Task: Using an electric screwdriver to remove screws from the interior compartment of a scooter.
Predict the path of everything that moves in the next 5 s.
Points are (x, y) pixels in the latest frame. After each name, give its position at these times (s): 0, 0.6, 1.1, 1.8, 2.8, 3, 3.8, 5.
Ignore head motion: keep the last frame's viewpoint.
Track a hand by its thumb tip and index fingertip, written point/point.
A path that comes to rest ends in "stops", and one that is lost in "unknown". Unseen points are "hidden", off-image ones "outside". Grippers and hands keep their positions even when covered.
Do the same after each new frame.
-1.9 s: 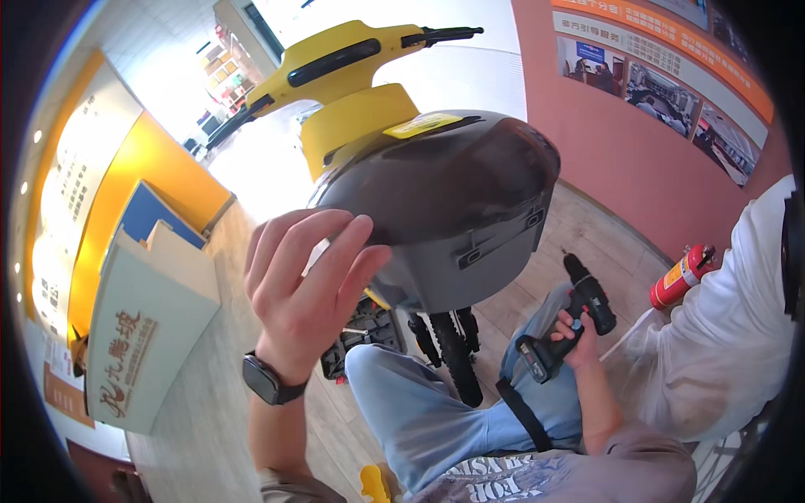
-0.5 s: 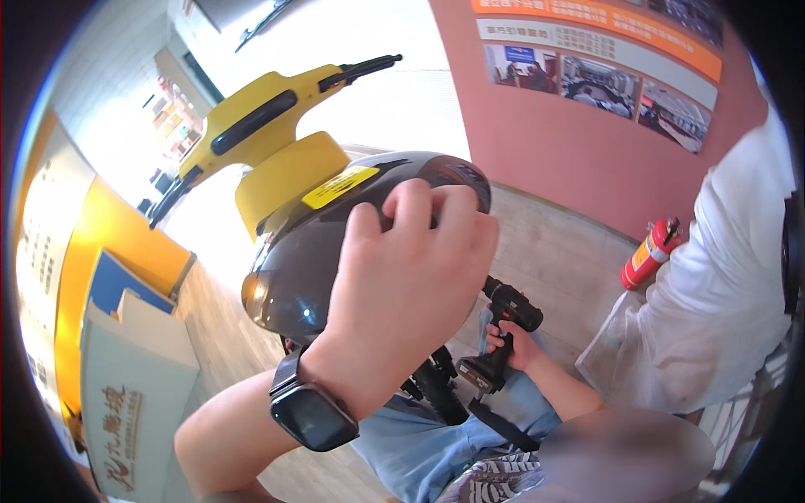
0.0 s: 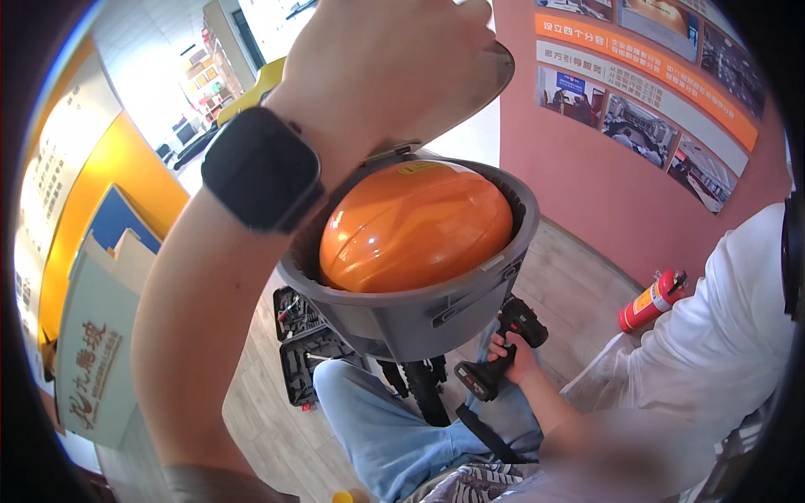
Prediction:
black cordless electric screwdriver: (513, 337) (511, 338) (513, 338) (509, 337) (515, 338) (517, 339) (530, 328) (572, 323)
tinted translucent basket lid: (440, 101) (348, 88) (329, 106) stops
orange helmet: (415, 226) (415, 226) (415, 226) (424, 211) (88, 246) (96, 353) (349, 445) (332, 451)
left hand: (465, 91)/(460, 54) (295, 62)/(292, 36) (462, 155)/(421, 152) (453, 157)/(408, 153) (76, 286)/(94, 245) (104, 371)/(112, 341) (328, 460)/(333, 469) (327, 441)/(315, 453)
right hand: (507, 334)/(499, 319) (507, 335)/(500, 323) (511, 339)/(503, 321) (507, 340)/(498, 322) (516, 334)/(504, 319) (520, 328)/(506, 313) (535, 320)/(515, 301) (563, 330)/(558, 319)

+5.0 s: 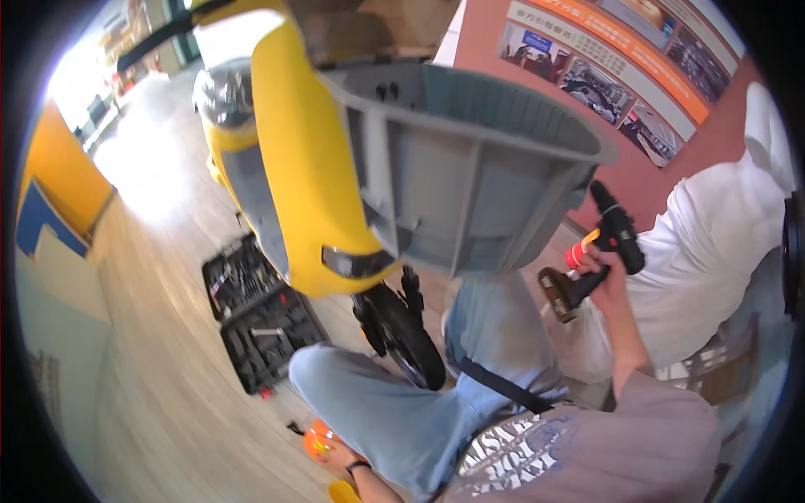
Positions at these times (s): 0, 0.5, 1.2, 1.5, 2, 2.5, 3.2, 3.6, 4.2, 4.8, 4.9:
black cordless electric screwdriver: (606, 246) (660, 58) (540, 94) (534, 93) (540, 99) (537, 96) (532, 95) (538, 102) (533, 101) stops
orange helmet: (322, 441) (362, 451) stops
left hand: (315, 432)/(304, 449) (264, 403)/(234, 394) (447, 339)/(435, 342) (444, 336)/(430, 339) (447, 332)/(433, 332) (448, 331)/(434, 332) (471, 313)/(456, 313) (466, 315)/(449, 320) (467, 320)/(448, 325) stops
right hand: (599, 254)/(590, 244) (660, 96)/(659, 66) (556, 108)/(539, 80) (553, 110)/(534, 79) (560, 112)/(543, 86) (560, 111)/(538, 85) (555, 99)/(538, 71) (561, 111)/(542, 84) (563, 120)/(544, 87) stops

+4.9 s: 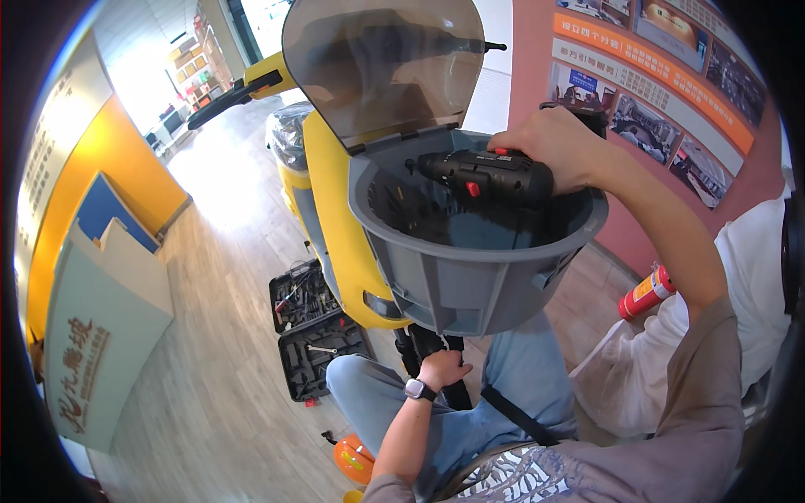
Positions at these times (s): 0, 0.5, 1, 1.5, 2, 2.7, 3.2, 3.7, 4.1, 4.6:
black cordless electric screwdriver: (494, 174) (493, 163) (493, 159) (495, 161) (496, 161) (505, 165) stops

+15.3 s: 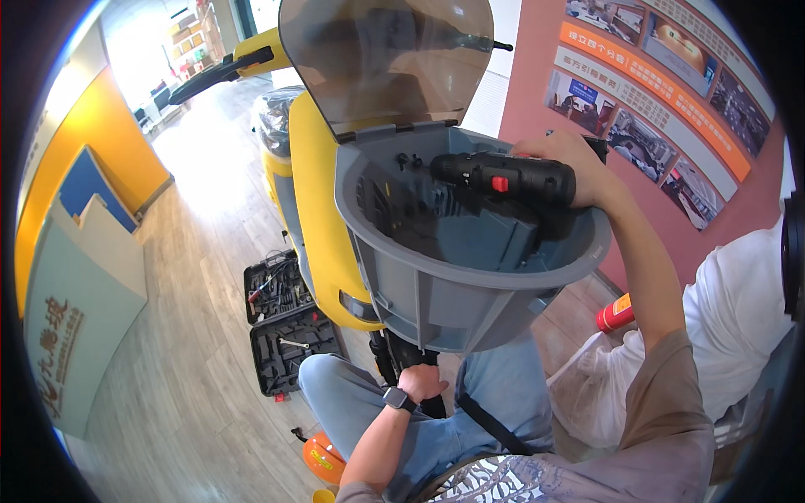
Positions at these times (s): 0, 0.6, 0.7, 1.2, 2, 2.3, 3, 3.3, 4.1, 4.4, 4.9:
black cordless electric screwdriver: (516, 176) (520, 182) (529, 170) (503, 166) (506, 177) (501, 162) (503, 174) (500, 175) (505, 183) (512, 191) (522, 211)
right hand: (529, 188)/(519, 165) (541, 191)/(531, 172) (543, 188)/(531, 164) (522, 175)/(509, 153) (521, 185)/(512, 163) (525, 176)/(509, 157) (519, 182)/(514, 164) (518, 184)/(512, 166) (522, 188)/(515, 167) (527, 192)/(522, 175) (544, 200)/(530, 183)

